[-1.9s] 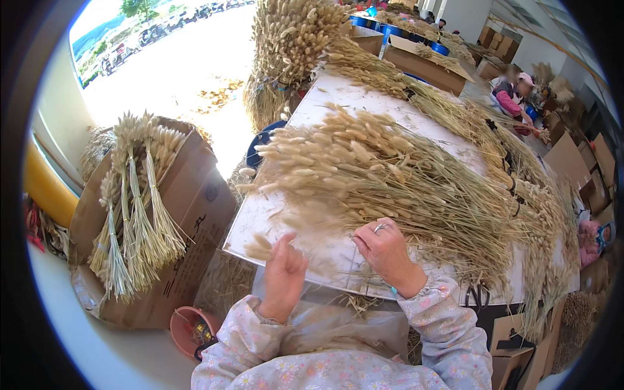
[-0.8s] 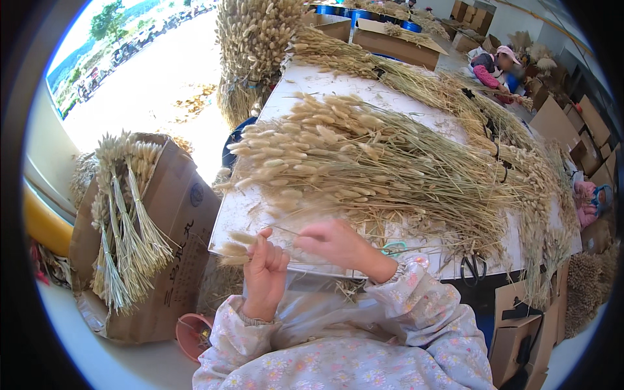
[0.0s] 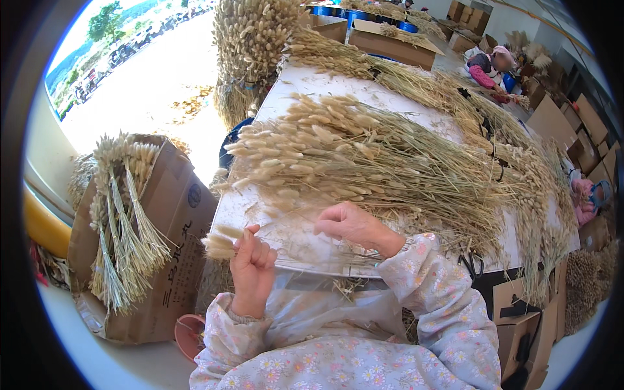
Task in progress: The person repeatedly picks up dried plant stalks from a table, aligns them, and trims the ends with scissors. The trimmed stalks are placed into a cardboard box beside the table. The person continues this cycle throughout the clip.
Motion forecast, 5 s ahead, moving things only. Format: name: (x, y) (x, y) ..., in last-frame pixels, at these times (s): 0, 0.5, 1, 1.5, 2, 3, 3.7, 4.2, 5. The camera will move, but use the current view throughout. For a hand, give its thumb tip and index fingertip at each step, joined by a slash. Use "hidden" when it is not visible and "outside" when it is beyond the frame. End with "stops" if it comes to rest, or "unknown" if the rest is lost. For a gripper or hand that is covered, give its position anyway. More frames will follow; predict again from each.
small bunch of dried bunny tail grass: (255, 253) (257, 252) (269, 245) (270, 241) (266, 236) (269, 250) (267, 250) stops
left hand: (243, 232)/(254, 228) (244, 230)/(255, 226) (259, 227)/(271, 222) (267, 225)/(277, 219) (258, 223)/(269, 216) (259, 231)/(274, 231) (246, 229)/(266, 227) (252, 245)/(253, 229) (253, 243)/(259, 237)
right hand: (319, 228)/(319, 234) (329, 268)/(330, 254) (366, 250)/(362, 245) (416, 236)/(406, 228) (446, 233)/(442, 226) (327, 256)/(321, 250) (311, 263)/(306, 255) (316, 252)/(311, 249) (315, 258)/(311, 255)

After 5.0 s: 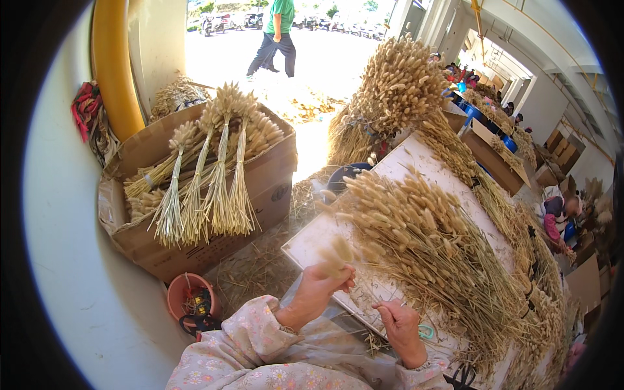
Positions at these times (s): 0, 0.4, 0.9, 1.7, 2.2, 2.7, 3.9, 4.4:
small bunch of dried bunny tail grass: (349, 279) (350, 280) (352, 281) (338, 279) (341, 293) (346, 292) (320, 296) (326, 284)
left hand: (346, 272)/(352, 271) (349, 273)/(354, 275) (349, 280)/(352, 278) (338, 275)/(336, 256) (341, 265)/(350, 279) (317, 253)/(323, 259) (310, 267)/(316, 282) (330, 261)/(343, 260)
right hand: (380, 308)/(377, 305) (380, 309)/(377, 308) (385, 307)/(384, 306) (377, 308)/(379, 306) (367, 320)/(371, 317) (466, 348)/(467, 347) (446, 275)/(452, 274) (434, 278)/(437, 276)

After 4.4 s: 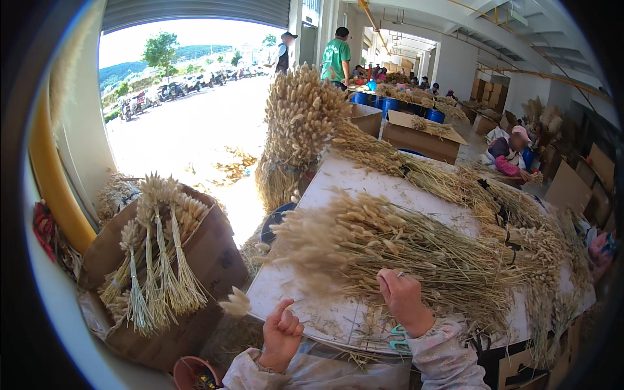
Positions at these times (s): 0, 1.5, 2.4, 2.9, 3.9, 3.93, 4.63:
small bunch of dried bunny tail grass: (283, 326) (289, 327) (260, 306) (274, 313) (306, 328) (306, 328) (315, 321)
left hand: (277, 306)/(288, 301) (295, 311)/(301, 312) (289, 299)/(297, 295) (289, 299)/(298, 294) (316, 311)/(326, 311) (316, 312)/(326, 311) (323, 331)/(330, 310)
right hand: (383, 282)/(383, 280) (355, 325)/(356, 331) (412, 315)/(415, 316) (431, 311)/(437, 310) (381, 352)/(378, 342) (382, 349)/(379, 342) (385, 343)/(382, 339)

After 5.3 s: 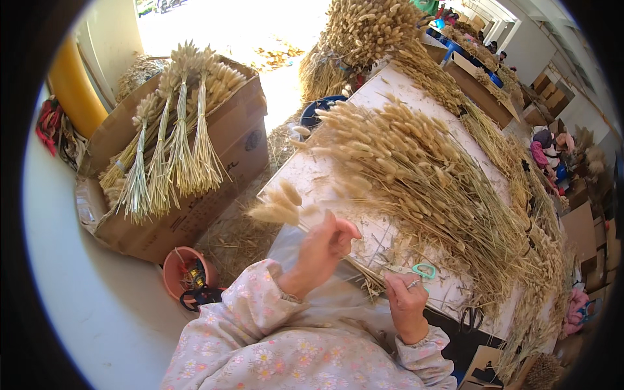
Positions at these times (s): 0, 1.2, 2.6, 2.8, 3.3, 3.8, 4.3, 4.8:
small bunch of dried bunny tail grass: (326, 238) (309, 242) (299, 237) (303, 235) (302, 229) (307, 225) (317, 219) (308, 227)
left hand: (326, 212)/(353, 237) (306, 212)/(313, 227) (302, 207)/(307, 215) (312, 207)/(316, 207) (311, 202)/(314, 200) (319, 197)/(322, 192) (337, 198)/(340, 184) (329, 204)/(333, 192)
right hand: (390, 284)/(389, 275) (423, 227)/(426, 224) (408, 226)/(410, 224) (414, 222)/(415, 221) (418, 220)/(417, 225) (433, 216)/(432, 222) (417, 226)/(419, 229) (405, 243)/(406, 243)

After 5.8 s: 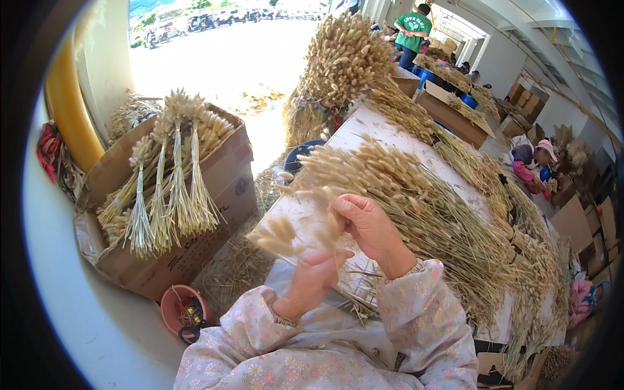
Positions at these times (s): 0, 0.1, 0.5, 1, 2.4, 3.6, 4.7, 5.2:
small bunch of dried bunny tail grass: (314, 257) (314, 258) (310, 256) (312, 255) (307, 260) (297, 262) (297, 259) (294, 253)
left hand: (343, 254)/(350, 256) (345, 255)/(351, 256) (341, 249)/(347, 250) (337, 247)/(342, 248) (301, 234)/(307, 234) (272, 225)/(281, 225) (287, 220)/(293, 220) (315, 232)/(321, 233)
right hand: (334, 201)/(329, 211) (337, 197)/(332, 205) (326, 227)/(324, 227) (331, 270)/(346, 257) (386, 288)/(388, 285) (380, 285)/(379, 283) (373, 300)/(376, 297) (367, 278)/(370, 261)

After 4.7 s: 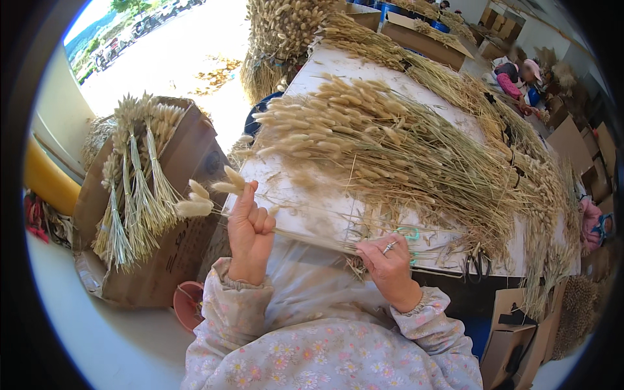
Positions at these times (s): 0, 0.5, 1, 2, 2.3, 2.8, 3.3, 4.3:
small bunch of dried bunny tail grass: (265, 226) (255, 222) (272, 220) (288, 225) (294, 228) (295, 228) (305, 236) (267, 238)
left hand: (244, 187)/(252, 185) (269, 192)/(278, 192) (270, 197)/(284, 187) (307, 235)/(320, 205) (309, 224)/(330, 221) (286, 209)/(323, 209) (294, 223)/(330, 229) (230, 202)/(245, 218)
right hand: (364, 253)/(365, 249) (347, 231)/(346, 211) (372, 237)/(370, 231) (356, 244)/(354, 237) (356, 246)/(352, 240) (337, 252)/(340, 228) (334, 260)/(334, 235) (378, 250)/(373, 241)

